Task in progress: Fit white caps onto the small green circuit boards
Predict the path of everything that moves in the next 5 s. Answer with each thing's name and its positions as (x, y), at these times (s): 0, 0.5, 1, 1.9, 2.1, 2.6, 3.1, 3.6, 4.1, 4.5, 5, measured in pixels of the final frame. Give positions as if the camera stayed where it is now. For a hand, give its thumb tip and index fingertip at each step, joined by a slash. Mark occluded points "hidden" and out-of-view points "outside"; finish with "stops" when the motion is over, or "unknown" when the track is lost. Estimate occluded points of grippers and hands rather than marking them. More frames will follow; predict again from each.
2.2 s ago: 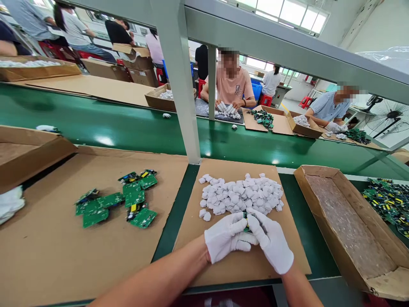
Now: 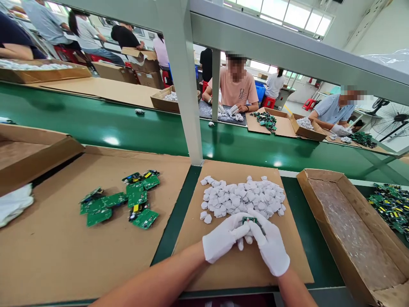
small green circuit board: (251, 222) (231, 168) (216, 154) hidden hidden (122, 145) stops
small green circuit board: (145, 219) hidden hidden (168, 219) (194, 230) (248, 235) (247, 234) (254, 231) (252, 226) stops
soft white cap piece: hidden hidden hidden hidden hidden (280, 213) (280, 217) (281, 221) (277, 226) (258, 230) (256, 229)
left hand: (256, 229)/(259, 229) (237, 178)/(236, 170) (222, 158)/(222, 153) (165, 226)/(175, 212) (191, 215)/(204, 219) (252, 218)/(255, 228) (252, 221)/(256, 226) (255, 242)/(258, 226) (254, 235)/(259, 221) (258, 239)/(260, 225) (258, 237)/(261, 224)
right hand: (252, 222)/(248, 207) (270, 228)/(266, 206) (257, 230)/(255, 214) (273, 224)/(270, 213) (279, 219)/(276, 212) (280, 215)/(281, 207) (271, 248)/(268, 226) (275, 241)/(275, 221) (283, 230)/(280, 220) (264, 235)/(263, 230) (259, 235)/(258, 230)

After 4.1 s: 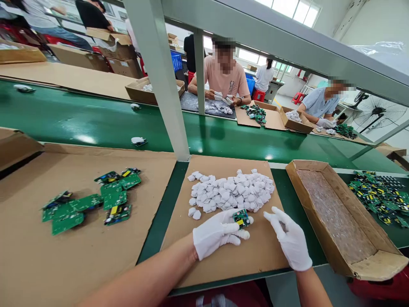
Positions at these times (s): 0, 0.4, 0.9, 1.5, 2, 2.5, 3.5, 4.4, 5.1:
soft white cap piece: (267, 216) (248, 222) (246, 220) hidden hidden hidden hidden hidden hidden
left hand: (244, 226)/(248, 213) (247, 230)/(250, 217) (247, 229)/(251, 215) (246, 224)/(252, 217) (243, 219)/(246, 221) (246, 222)/(247, 223) (242, 222)/(249, 217) (243, 222)/(251, 217) (247, 219)/(248, 222)
right hand: (272, 219)/(269, 210) (254, 226)/(252, 221) (249, 226)/(248, 221) (245, 225)/(237, 215) (241, 223)/(237, 216) (242, 227)/(248, 199) (250, 219)/(243, 203) (247, 219)/(243, 200) (244, 216)/(238, 203)

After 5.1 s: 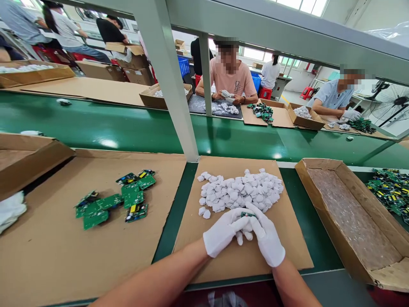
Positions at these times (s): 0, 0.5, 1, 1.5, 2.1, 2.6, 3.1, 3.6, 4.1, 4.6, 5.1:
small green circuit board: (247, 215) (251, 215) (251, 217) (251, 217) (251, 220) (250, 218) (245, 198) hidden hidden hidden hidden
small green circuit board: (127, 179) (127, 179) (127, 179) (127, 179) (127, 179) (127, 179) (127, 179) (127, 179) (129, 177) (131, 175) (133, 174)
left hand: (255, 220)/(257, 223) (252, 218)/(258, 222) (255, 226)/(258, 222) (254, 221)/(258, 221) (250, 217)/(254, 223) (255, 222)/(256, 225) (247, 200)/(248, 197) (223, 146)/(220, 143) (155, 183)/(160, 172) (146, 178)/(154, 176) (150, 174)/(149, 169)
right hand: (253, 216)/(246, 203) (252, 217)/(248, 202) (251, 216)/(248, 202) (254, 215)/(248, 202) (247, 221)/(247, 203) (251, 216)/(247, 203) (269, 217)/(260, 198) (251, 223)/(245, 205) (246, 227)/(243, 209) (248, 225)/(247, 207) (247, 225)/(244, 210)

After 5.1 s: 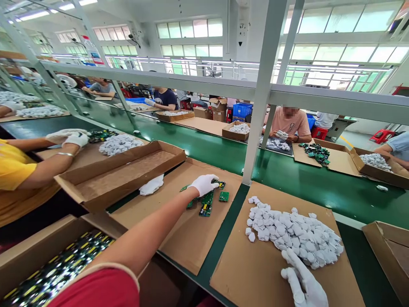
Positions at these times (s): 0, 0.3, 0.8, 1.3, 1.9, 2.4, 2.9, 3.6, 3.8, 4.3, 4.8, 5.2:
small green circuit board: (215, 182) (247, 207) (309, 254) (303, 264) (308, 275) (308, 268) (311, 270) (306, 256) (305, 259) (301, 254) (301, 252) (308, 258)
soft white cap piece: hidden hidden hidden (318, 261) (331, 290) (335, 292) (340, 295) (308, 271) (309, 269) (305, 266) hidden hidden
left hand: (222, 184)/(221, 181) (244, 197)/(251, 197) (299, 247)/(302, 245) (296, 260)/(302, 258) (302, 280)/(306, 272) (301, 267)/(307, 263) (304, 269)/(305, 266) (309, 273)/(311, 267) (310, 277)/(311, 262) (308, 266)/(312, 267) (312, 272)/(305, 272) (308, 260)/(307, 273)
right hand: (292, 270)/(290, 252) (291, 271)/(286, 252) (332, 281)/(329, 270) (310, 264)/(312, 257) (329, 280)/(325, 276) outside/(314, 274) (335, 306)/(343, 281) (321, 286)/(320, 278) (320, 285)/(320, 278) (306, 272)/(305, 261) (295, 273)/(301, 251) (300, 269)/(308, 245)

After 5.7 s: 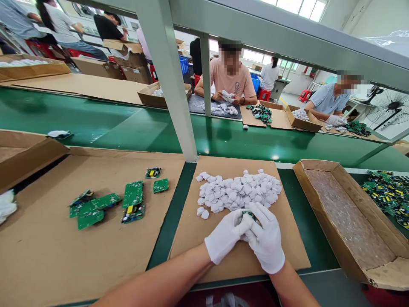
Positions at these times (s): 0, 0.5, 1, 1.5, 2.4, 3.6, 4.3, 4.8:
small green circuit board: (248, 217) (250, 218) (257, 226) (254, 224) (254, 219) (256, 218) stops
left hand: (258, 220)/(253, 223) (258, 223)/(256, 223) (255, 221)/(262, 220) (253, 220)/(255, 222) (256, 221)/(259, 222) (259, 222)/(260, 222) (258, 222)/(264, 222) (260, 233)/(262, 223)
right hand: (248, 225)/(244, 215) (254, 231)/(259, 204) (260, 222)/(254, 206) (255, 224)/(252, 207) (255, 219)/(246, 208) (261, 216)/(248, 209) (256, 218)/(247, 210) (263, 220)/(253, 206)

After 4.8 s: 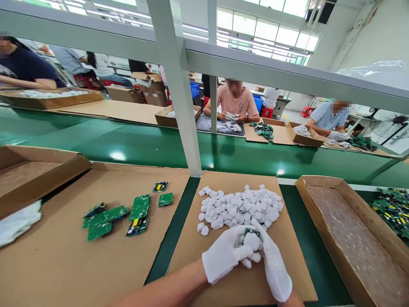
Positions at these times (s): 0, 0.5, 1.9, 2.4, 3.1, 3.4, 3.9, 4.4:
small green circuit board: (252, 236) hidden hidden hidden (176, 167) stops
small green circuit board: (166, 200) hidden (201, 221) (248, 242) (247, 246) (249, 247) (251, 245) (248, 240)
soft white cap piece: hidden hidden hidden (270, 229) (281, 238) (281, 237) stops
right hand: (262, 238)/(253, 223) (242, 250)/(238, 230) (244, 247)/(238, 236) (266, 231)/(266, 226) (274, 237)/(273, 229) (267, 266)/(269, 238) (271, 257)/(273, 232) (284, 240)/(281, 229)

